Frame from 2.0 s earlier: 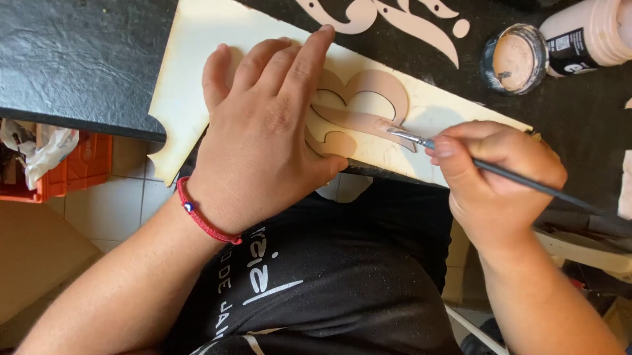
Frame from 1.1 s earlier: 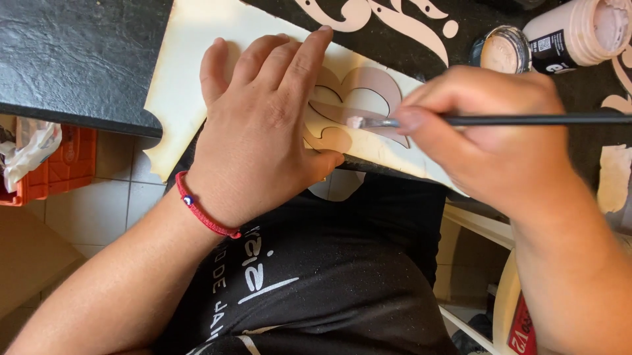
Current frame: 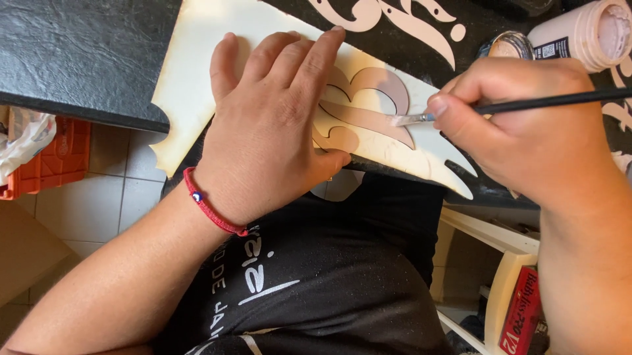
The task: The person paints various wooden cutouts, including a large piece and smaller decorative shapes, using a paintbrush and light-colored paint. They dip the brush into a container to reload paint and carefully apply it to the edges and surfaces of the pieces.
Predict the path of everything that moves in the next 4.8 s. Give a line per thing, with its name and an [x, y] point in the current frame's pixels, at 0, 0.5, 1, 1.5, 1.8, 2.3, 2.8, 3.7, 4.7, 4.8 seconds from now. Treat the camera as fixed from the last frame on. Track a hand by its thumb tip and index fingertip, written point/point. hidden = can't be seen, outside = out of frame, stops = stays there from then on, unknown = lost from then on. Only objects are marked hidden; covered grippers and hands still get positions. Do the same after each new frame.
black-handled paintbrush: [523, 105] [524, 97] [490, 89] [509, 100] [534, 142] [530, 134] [504, 179] [548, 153] [543, 165] [545, 168]
right hand: [433, 97]/[448, 114] [446, 69]/[460, 110] [387, 82]/[415, 107] [407, 104]/[425, 117] [434, 135]/[446, 148] [449, 133]/[461, 131] [433, 156]/[451, 158] [463, 158]/[479, 164] [452, 162]/[458, 165] [457, 165]/[459, 169]

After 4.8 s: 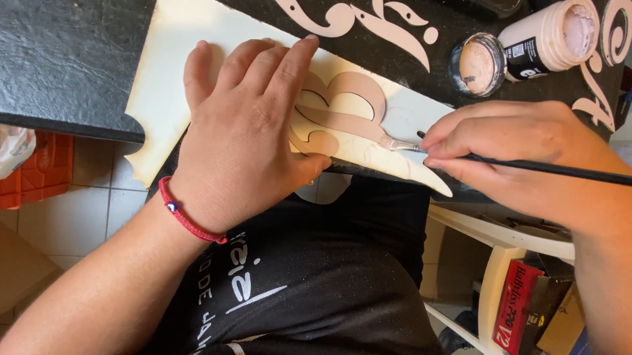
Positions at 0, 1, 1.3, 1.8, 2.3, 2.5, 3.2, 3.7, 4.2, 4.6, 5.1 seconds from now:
black-handled paintbrush: [515, 164] [496, 137] [500, 133] [508, 120] [542, 94] [608, 182] [488, 241] [573, 216] [501, 135] [532, 169] [544, 178]
wooden letter B cutout: [333, 116] [331, 116] [331, 118] [330, 118] [339, 121] [330, 128] [339, 129] [334, 130] stops
left hand: [328, 162]/[310, 41] [323, 160]/[307, 41] [323, 166]/[307, 44] [322, 163]/[305, 42] [326, 165]/[305, 42] [321, 177]/[302, 55] [328, 188]/[306, 36] [315, 178]/[316, 49] stops
right hand: [433, 164]/[436, 168] [395, 150]/[405, 151] [421, 150]/[434, 156] [426, 144]/[443, 156] [471, 93]/[493, 91] [590, 185]/[600, 176] [483, 256]/[475, 240] [500, 191]/[505, 187] [412, 135]/[426, 133] [445, 152]/[465, 159] [474, 163]/[495, 170]

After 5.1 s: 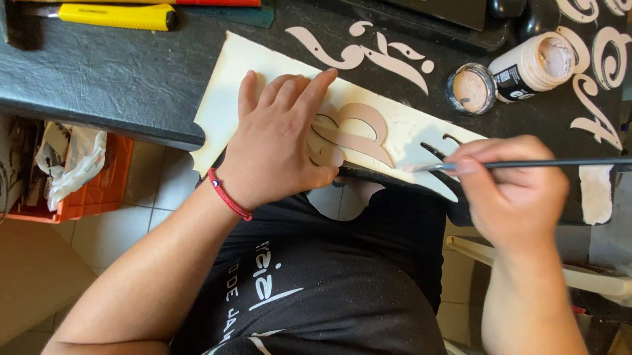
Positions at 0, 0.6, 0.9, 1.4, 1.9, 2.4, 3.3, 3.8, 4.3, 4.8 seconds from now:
black-handled paintbrush: [521, 164] outside outside outside outside [550, 335] [557, 332] [554, 333] [563, 335] [476, 283]
wooden letter B cutout: [346, 138] [338, 126] [428, 170] [548, 161] [539, 148] stops
wooden letter A cutout: [595, 116] [595, 116] [595, 116] [595, 116] [598, 125] outside [599, 120] [591, 124] [587, 116] [587, 116]
left hand: [331, 175]/[330, 73] [337, 166]/[334, 62] [436, 213]/[475, 106] [561, 182]/outside [608, 144]/[629, 122] outside [631, 140]/outside outside [578, 178]/[571, 182] [438, 206]/[382, 200]
right hand: [463, 156]/[479, 160] outside outside outside outside [574, 353]/[541, 327] [576, 344]/[551, 332] [569, 335]/[545, 332] [586, 345]/[558, 336] [491, 275]/[485, 275]

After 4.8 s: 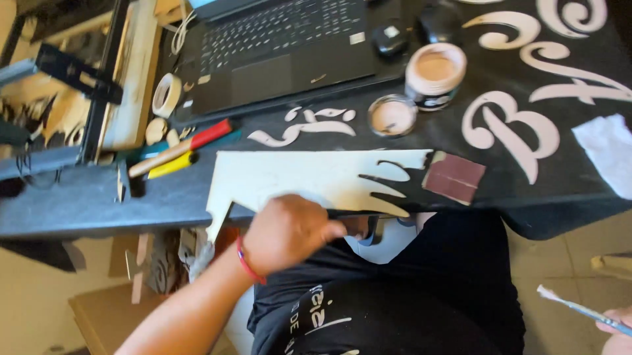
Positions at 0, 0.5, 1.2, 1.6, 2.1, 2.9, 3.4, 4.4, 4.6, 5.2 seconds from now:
black-handled paintbrush: [602, 319] [594, 296] [516, 279] [512, 161] [514, 6] [501, 9] [487, 59] [339, 163] [354, 159] [342, 153]
small comma-shaped wooden cutout: [292, 114] [292, 114] [292, 114] [298, 116] [299, 137] [301, 176] [301, 178] [293, 177] [300, 173] [304, 170]
left hand: [341, 227]/[309, 233] [241, 144]/[256, 133] [239, 142]/[251, 134] [289, 118]/[282, 125] [287, 121]/[282, 128] [294, 179]/[290, 185] [298, 181]/[300, 180] [308, 223]/[300, 186] [324, 225]/[305, 178] [315, 220]/[303, 180]
right hand: [625, 304]/[612, 305] [611, 302]/[575, 305] [525, 291]/[530, 276] [471, 151]/[468, 146] [461, 40]/[460, 31] [454, 44]/[455, 26] [490, 55]/[499, 46] [324, 167]/[338, 158] [344, 161]/[363, 151] [330, 157]/[338, 152]

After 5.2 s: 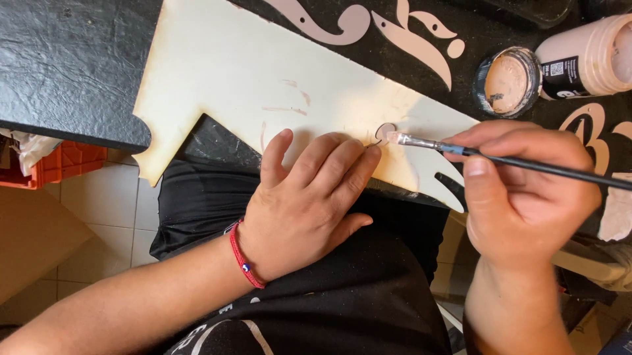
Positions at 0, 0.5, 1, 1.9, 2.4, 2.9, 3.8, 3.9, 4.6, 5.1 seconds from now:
black-handled paintbrush: [513, 162] [504, 152] [513, 145] [498, 146] [508, 150] [507, 152] [523, 144] [521, 156] [511, 181] [509, 178]
left hand: [374, 214]/[375, 148] [372, 207]/[371, 145] [369, 206]/[371, 145] [369, 204]/[371, 145] [371, 202]/[372, 144] [369, 202]/[373, 144] [366, 209]/[369, 145] [367, 208]/[369, 145] [368, 209]/[371, 146] [369, 196]/[361, 158]
right hand: [474, 150]/[493, 148] [466, 140]/[484, 140] [477, 131]/[495, 133] [465, 132]/[484, 133] [475, 134]/[495, 139] [472, 138]/[490, 140] [496, 129]/[516, 135] [486, 139]/[509, 141] [464, 157]/[482, 159] [462, 154]/[484, 155]

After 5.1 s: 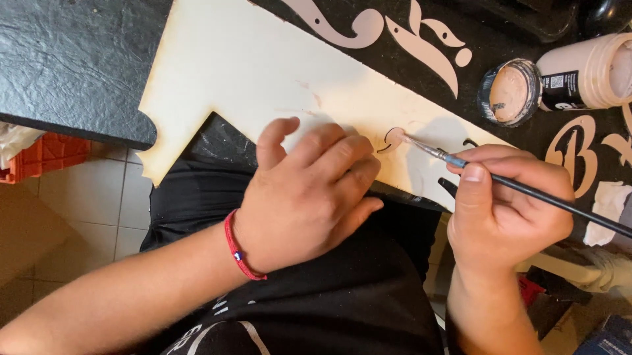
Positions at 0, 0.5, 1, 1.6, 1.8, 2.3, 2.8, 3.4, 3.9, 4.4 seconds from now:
black-handled paintbrush: [518, 186] [516, 224] [515, 229] [513, 234] [510, 234] [514, 233] [514, 237] [516, 241] stops
small comma-shaped wooden cutout: [394, 138] [396, 138] [394, 139] [391, 144] [391, 144] [390, 145] [395, 155] stops
left hand: [378, 200]/[371, 163] [379, 194]/[373, 159] [378, 200]/[379, 166] [386, 147]/[395, 134] [382, 143]/[391, 136] [380, 139]/[385, 133] [382, 136]/[380, 138] stops
right hand: [474, 162]/[494, 163] [458, 187]/[476, 185] [456, 193]/[474, 192] [449, 193]/[463, 194] [448, 195]/[464, 195] [469, 207]/[490, 205] [461, 202]/[476, 200] [467, 210]/[485, 209] [459, 213]/[477, 209] [461, 212]/[480, 210]

